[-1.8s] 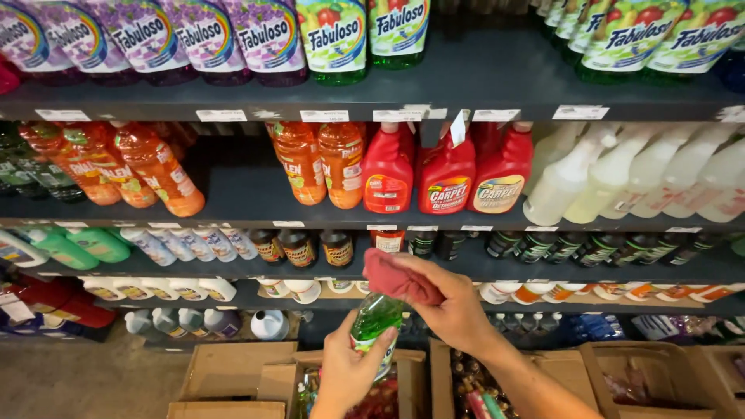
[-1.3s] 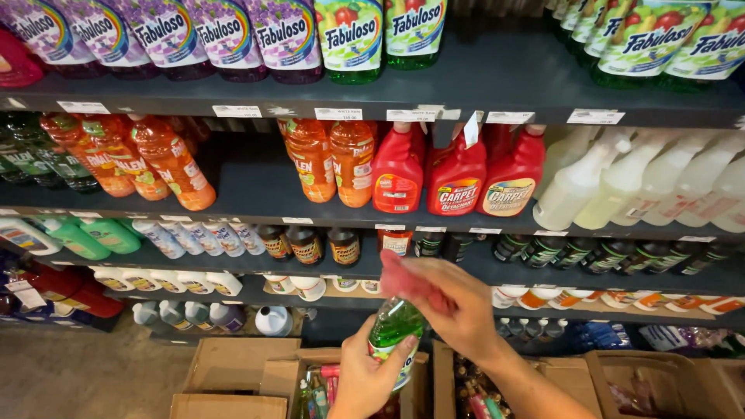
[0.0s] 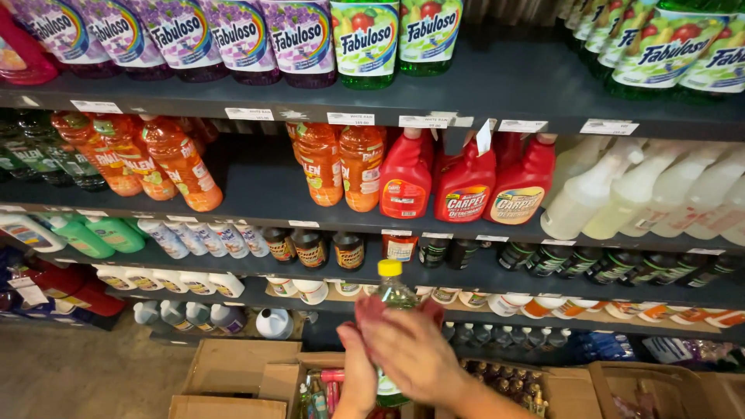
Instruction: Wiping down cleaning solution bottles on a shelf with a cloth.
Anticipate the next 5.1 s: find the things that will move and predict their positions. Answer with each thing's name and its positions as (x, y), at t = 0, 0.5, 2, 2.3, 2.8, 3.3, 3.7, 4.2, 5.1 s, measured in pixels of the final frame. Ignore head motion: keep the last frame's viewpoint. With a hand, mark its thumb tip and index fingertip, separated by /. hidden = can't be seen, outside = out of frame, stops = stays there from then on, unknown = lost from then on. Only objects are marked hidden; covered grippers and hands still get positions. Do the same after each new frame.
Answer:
red cloth: (375, 314) (398, 310) (376, 266) (388, 241) (409, 305) (374, 279) (362, 330) (370, 253) (393, 245)
green Fabuloso bottle with yellow cap: (392, 340) (406, 356) (349, 262) (364, 273) (359, 274) (377, 281) (351, 277) (366, 285) (373, 293)
left hand: (340, 330)/(377, 311) (381, 334)/(396, 322) (323, 261)/(349, 245) (333, 263)/(356, 247) (326, 266)/(325, 253) (349, 275)/(369, 247) (321, 284)/(354, 258) (326, 282)/(369, 259) (345, 288)/(373, 261)
right hand: (378, 353)/(369, 329) (402, 330)/(412, 318) (383, 294)/(391, 248) (401, 255)/(397, 226) (385, 324)/(394, 295) (394, 274)/(391, 249) (366, 348)/(371, 324) (384, 261)/(386, 246) (402, 254)/(404, 240)

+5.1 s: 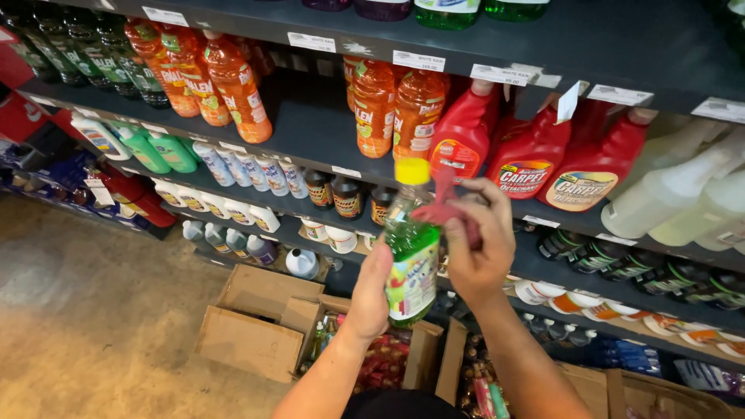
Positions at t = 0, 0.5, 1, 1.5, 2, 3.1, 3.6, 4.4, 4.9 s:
red cloth: (442, 207) (453, 200) (443, 194) (438, 203) (442, 235) (383, 220) (411, 244) (419, 262) (440, 286)
green Fabuloso bottle with yellow cap: (411, 254) (422, 261) (420, 257) (414, 250) (406, 249) (384, 213) (378, 213) (381, 234) (393, 244)
left hand: (383, 243)/(416, 222) (394, 255)/(421, 230) (396, 233)/(411, 211) (388, 232)/(391, 207) (374, 228)/(382, 205) (349, 196)/(401, 186) (332, 202)/(389, 182) (343, 221)/(398, 193) (353, 217)/(371, 200)
right hand: (451, 218)/(457, 204) (461, 202)/(465, 191) (453, 195)/(442, 188) (454, 211)/(446, 208) (441, 260)/(441, 240) (406, 239)/(396, 218) (406, 275)/(394, 254) (429, 291)/(426, 277) (442, 294)/(452, 268)

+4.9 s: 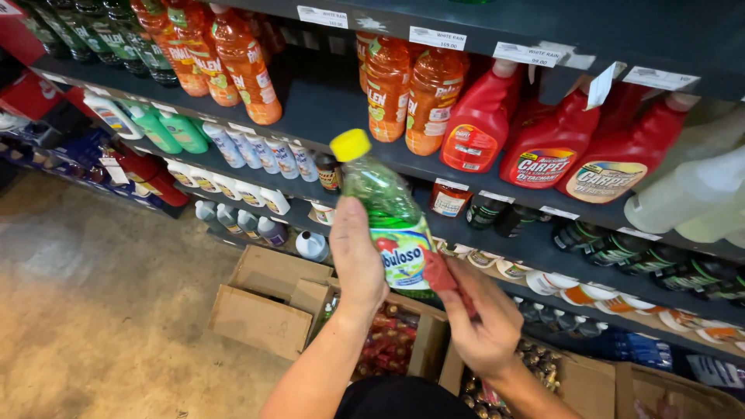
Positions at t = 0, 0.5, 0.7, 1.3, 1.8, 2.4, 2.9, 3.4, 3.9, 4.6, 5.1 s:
red cloth: (442, 275) (443, 266) (456, 257) (500, 226) (443, 201) (461, 200) (462, 236) (464, 235) (426, 263) (438, 265) (446, 259)
green Fabuloso bottle with yellow cap: (393, 230) (402, 235) (435, 246) (395, 183) (387, 178) (386, 185) (374, 176) (381, 183) (369, 178) (378, 185) (386, 187)
left hand: (352, 203)/(372, 185) (367, 200)/(389, 180) (404, 209)/(415, 178) (342, 163)/(366, 152) (334, 166)/(349, 145) (335, 172)/(343, 149) (319, 170)/(328, 151) (320, 167)/(334, 140) (309, 168)/(325, 143) (316, 171)/(336, 145) (323, 171)/(349, 148)
right hand: (444, 283)/(455, 256) (451, 264)/(442, 254) (450, 228)/(437, 210) (499, 237)/(497, 216) (452, 223)/(467, 197) (466, 211)/(463, 184) (464, 233)/(464, 218) (453, 229)/(472, 216) (430, 247)/(430, 239) (438, 245)/(443, 239) (438, 254)/(446, 247)

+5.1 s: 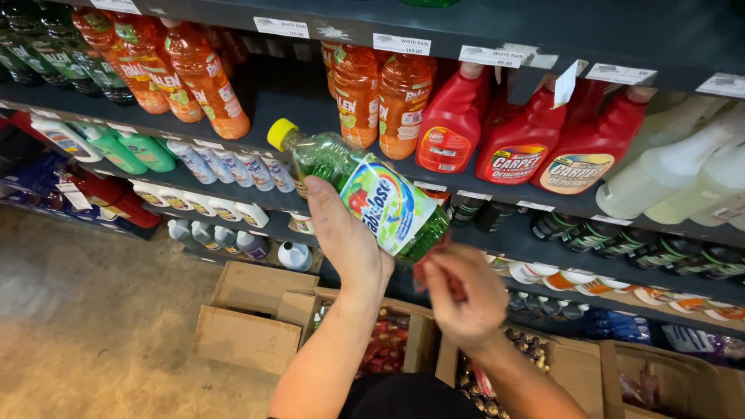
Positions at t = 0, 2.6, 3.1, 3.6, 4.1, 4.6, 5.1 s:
red cloth: (436, 268) hidden (619, 308) (605, 367) (650, 223) outside (604, 120)
green Fabuloso bottle with yellow cap: (372, 198) hidden hidden hidden outside stops

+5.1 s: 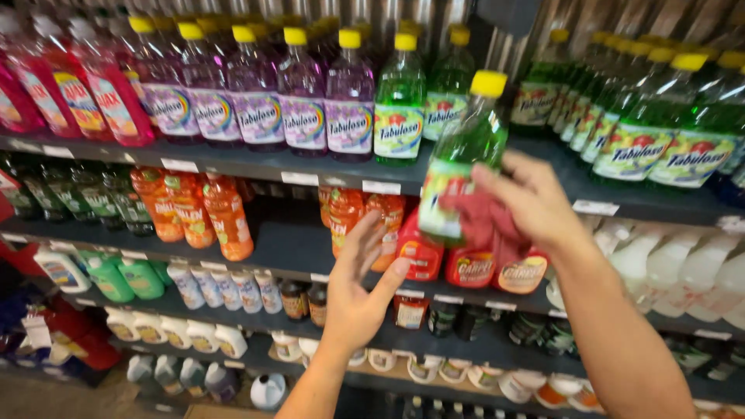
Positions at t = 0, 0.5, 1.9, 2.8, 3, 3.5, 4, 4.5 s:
red cloth: (487, 223) (434, 262) (354, 305) (413, 294) (386, 335) (349, 346) (363, 340) (376, 343)
green Fabuloso bottle with yellow cap: (463, 165) (420, 316) (398, 351) (391, 344) (387, 339) (356, 307) stops
left hand: (403, 263)/(377, 219) (365, 318)/(411, 303) (369, 362)/(383, 331) (376, 350)/(392, 339) (380, 353)/(388, 341) (300, 347)/(348, 315) (302, 339)/(352, 302) (301, 333)/(354, 297)
right hand: (475, 173)/(467, 168) (443, 283)/(442, 257) (367, 324)/(363, 303) (395, 312)/(395, 292) (384, 336)/(393, 299) (361, 378)/(352, 336) (373, 362)/(365, 326) (381, 366)/(376, 344)

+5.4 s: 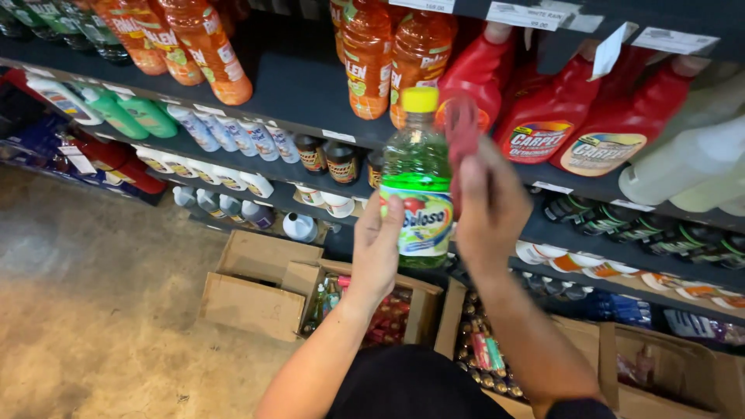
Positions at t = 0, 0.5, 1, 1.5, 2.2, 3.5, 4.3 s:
red cloth: (462, 137) (428, 248) (407, 174) (441, 157) (382, 163) (453, 166) (399, 241)
green Fabuloso bottle with yellow cap: (418, 190) (408, 187) (409, 196) (411, 200) (427, 221) (415, 189) (380, 157)
left hand: (395, 200)/(413, 182) (386, 194)/(394, 170) (373, 189)/(413, 177) (372, 190)/(422, 182) (398, 211)/(424, 192) (368, 175)/(418, 165) (318, 165)/(395, 127)
right hand: (471, 170)/(472, 150) (429, 264)/(444, 231) (413, 197)/(409, 171) (440, 184)/(437, 162) (400, 192)/(396, 166) (462, 189)/(462, 167) (420, 252)/(419, 242)

